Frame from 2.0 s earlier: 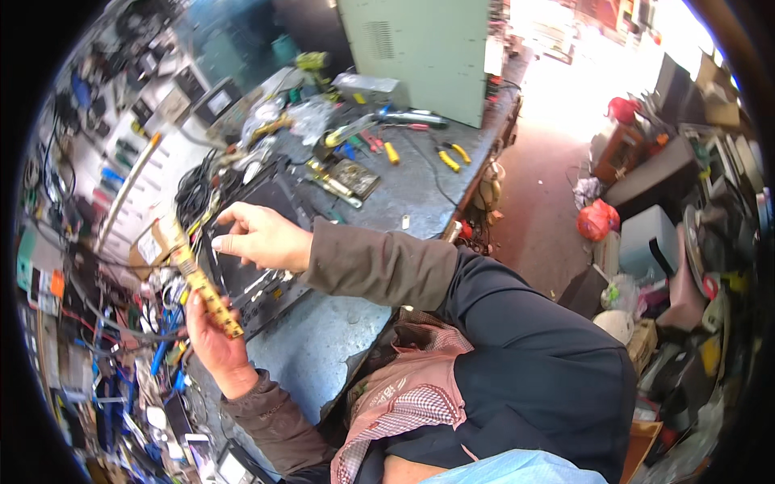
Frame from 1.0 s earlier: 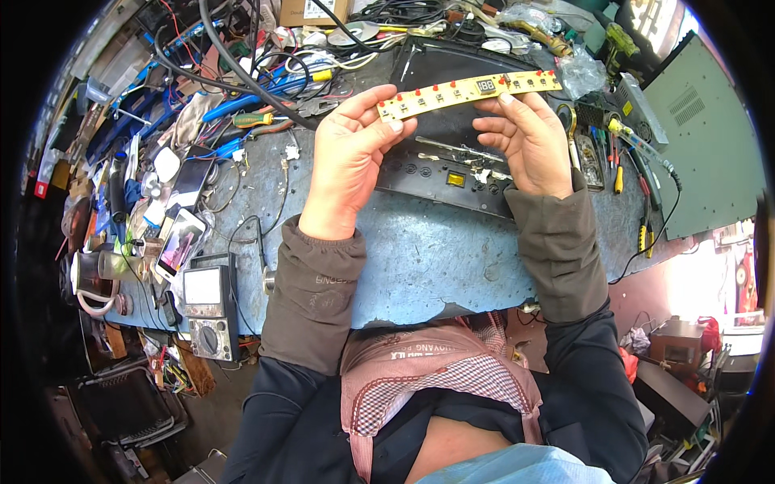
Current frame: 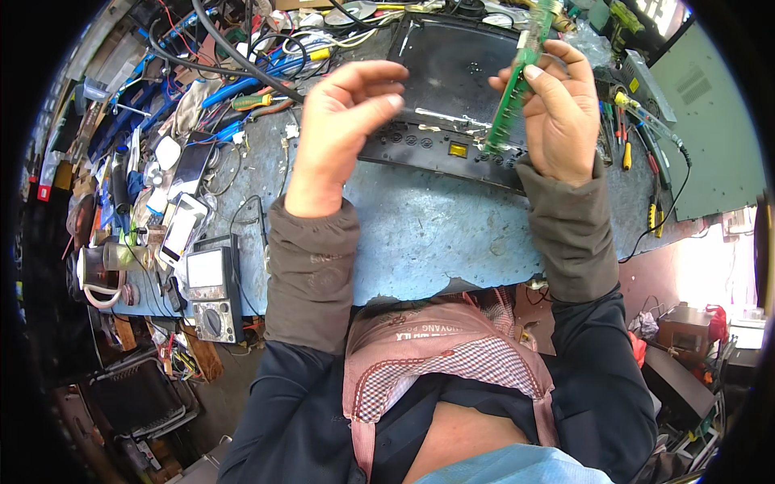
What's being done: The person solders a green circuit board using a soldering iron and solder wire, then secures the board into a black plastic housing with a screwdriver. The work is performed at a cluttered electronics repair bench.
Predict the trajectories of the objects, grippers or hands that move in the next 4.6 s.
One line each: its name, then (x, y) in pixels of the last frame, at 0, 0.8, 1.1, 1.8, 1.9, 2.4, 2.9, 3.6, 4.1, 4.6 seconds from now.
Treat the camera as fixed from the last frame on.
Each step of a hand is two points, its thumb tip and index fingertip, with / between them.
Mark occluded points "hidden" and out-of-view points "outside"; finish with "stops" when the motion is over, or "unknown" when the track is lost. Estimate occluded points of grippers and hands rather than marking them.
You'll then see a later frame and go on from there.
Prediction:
long green and yellow circuit board: (518, 80) (445, 145) (447, 145) (443, 143) (443, 143) (441, 142) (462, 143) (475, 150) (468, 149) (476, 152)
left hand: (405, 105)/(405, 70) (393, 123)/(384, 118) (390, 126)/(383, 123) (380, 123)/(377, 114) (379, 124)/(377, 116) (377, 123)/(373, 115) (394, 119)/(379, 101) (402, 136)/(380, 121) (395, 130)/(387, 126) (396, 133)/(382, 130)
right hand: (532, 69)/(535, 45) (487, 163)/(473, 137) (493, 162)/(478, 139) (492, 160)/(478, 142) (491, 161)/(478, 142) (488, 156)/(477, 142) (562, 86)/(558, 67) (539, 170)/(548, 152) (542, 171)/(552, 152) (545, 176)/(555, 158)

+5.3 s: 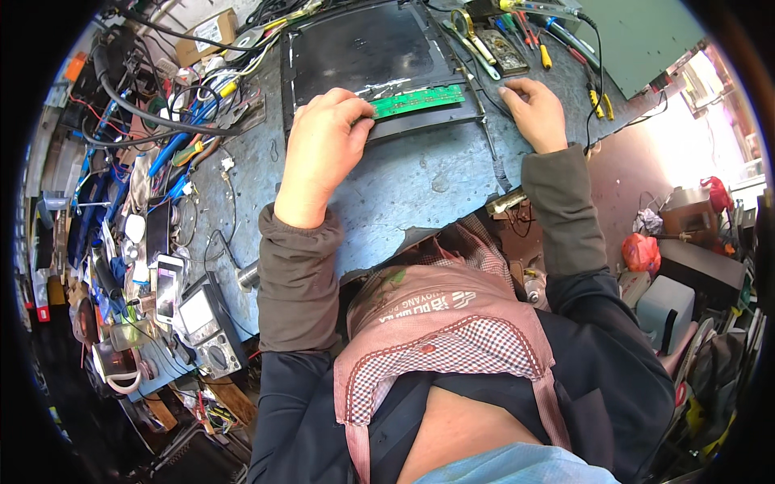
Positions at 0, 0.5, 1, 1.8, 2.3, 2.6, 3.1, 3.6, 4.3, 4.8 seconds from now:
green-handled screwdriver: hidden hidden (524, 90) (475, 49) (416, 17) (407, 32) (396, 51) (390, 55) (420, 43) (417, 46)
left hand: (366, 121)/(366, 110) (207, 118)/(204, 109) (245, 210)/(240, 204) (268, 193)/(265, 192) (383, 87)/(382, 69) (383, 97)/(381, 79) (389, 104)/(385, 84) (389, 103)/(388, 92) (406, 133)/(398, 99) (399, 123)/(399, 104)
right hand: (503, 91)/(509, 86) (479, 112)/(483, 88) (538, 106)/(524, 82) (466, 70)/(469, 12) (414, 37)/outside (408, 38)/outside (397, 62)/outside (389, 72)/outside (419, 33)/outside (418, 27)/outside

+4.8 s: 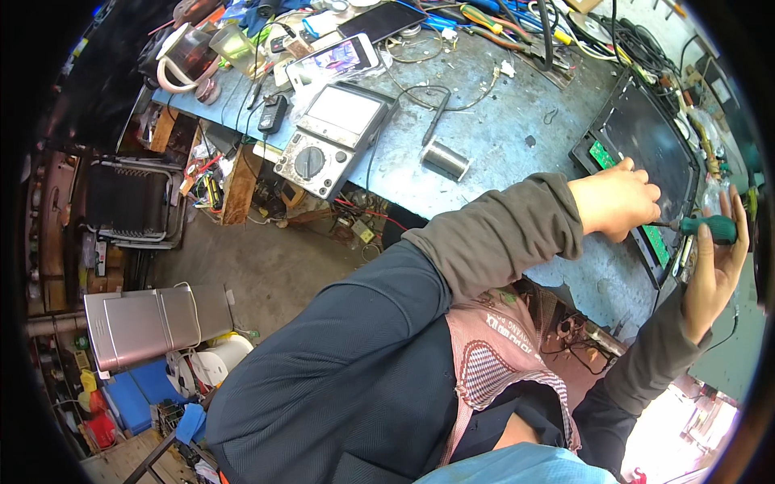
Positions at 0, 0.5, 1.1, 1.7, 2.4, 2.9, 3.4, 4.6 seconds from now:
long green and yellow circuit board: (644, 230) (641, 219) (642, 220) (642, 220) (640, 217) (636, 211) (618, 177) (618, 177)
green-handled screwdriver: (694, 226) (692, 229) (691, 221) (691, 220) (692, 213) (686, 210) (651, 288) (687, 240)
left hand: (623, 222)/(636, 216) (610, 212)/(645, 206) (610, 211)/(645, 204) (611, 213)/(643, 204) (614, 213)/(644, 207) (611, 209)/(641, 204) (671, 180)/(681, 161) (620, 179)/(621, 170)
right hand: (707, 224)/(733, 196) (698, 217)/(739, 195) (695, 219)/(728, 182) (694, 211)/(731, 182) (689, 209)/(733, 178) (680, 211)/(730, 174) (638, 282)/(692, 284) (678, 235)/(734, 245)

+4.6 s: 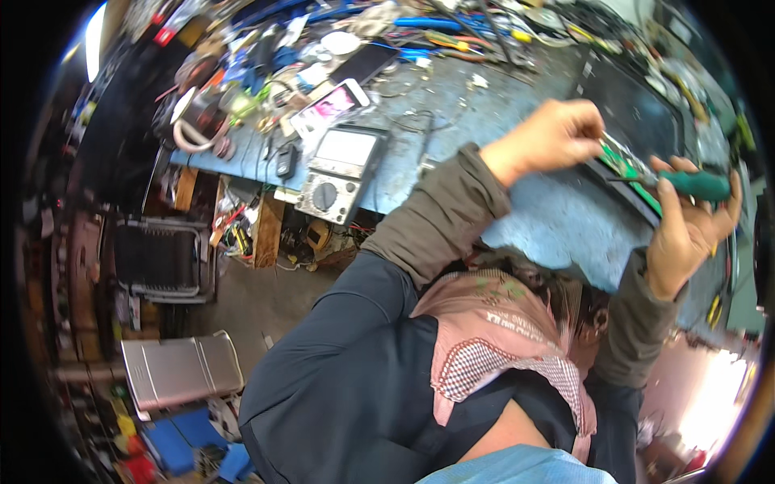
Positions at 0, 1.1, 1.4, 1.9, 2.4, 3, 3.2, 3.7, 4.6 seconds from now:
green-handled screwdriver: (676, 183) (631, 77) (627, 69) (597, 87) (590, 86) (608, 91) (605, 88) (599, 91) (598, 95)
left hand: (599, 150)/(598, 141) (576, 123)/(586, 108) (572, 121)/(579, 107) (568, 132)/(573, 121) (566, 133)/(570, 121) (561, 115)/(566, 103) (533, 90)/(536, 77) (437, 74)/(430, 71) (396, 57)/(385, 44)
right hand: (664, 181)/(723, 168) (624, 72)/(639, 39) (610, 75)/(636, 32) (598, 87)/(605, 22) (592, 93)/(596, 28) (601, 88)/(606, 29) (591, 84)/(603, 30) (585, 83)/(597, 24) (595, 81)/(596, 25)

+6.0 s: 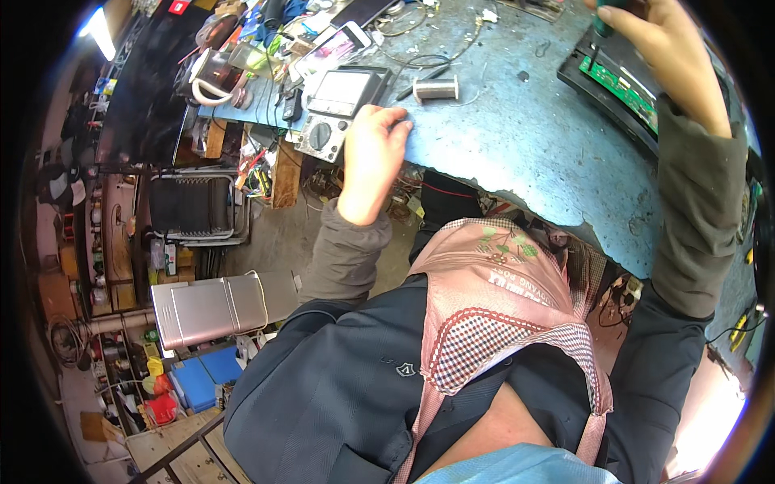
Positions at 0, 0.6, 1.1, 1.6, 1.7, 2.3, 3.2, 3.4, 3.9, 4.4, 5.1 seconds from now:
green-handled screwdriver: (604, 24) (602, 16) (653, 4) hidden hidden hidden hidden hidden (756, 196) (756, 201) hidden
left hand: (407, 124)/(401, 111) (405, 112)/(402, 109) (461, 101)/(463, 81) (667, 157)/(687, 147) (685, 164)/(704, 151) (707, 192)/(712, 181) (660, 263)/(669, 268) (662, 257)/(671, 261) stops

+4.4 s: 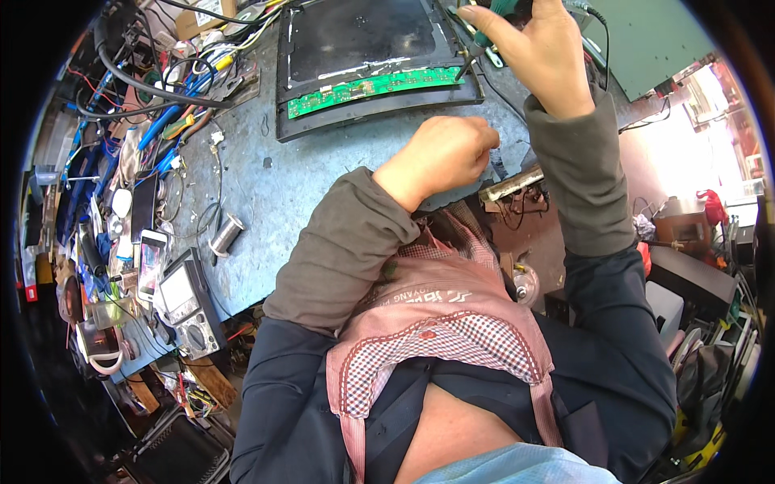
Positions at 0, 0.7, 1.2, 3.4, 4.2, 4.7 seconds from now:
green-handled screwdriver: (488, 29) (488, 28) (480, 24) (544, 72) stops
left hand: (483, 150)/(492, 144) (484, 151)/(493, 144) (481, 149)/(488, 145) (588, 218)/(585, 193) (601, 331)/(598, 316) (251, 219)/(232, 204)
right hand: (490, 16)/outside (476, 34)/outside (479, 31)/outside (536, 48)/(538, 47) (548, 45)/(549, 46) (534, 23)/(564, 16)

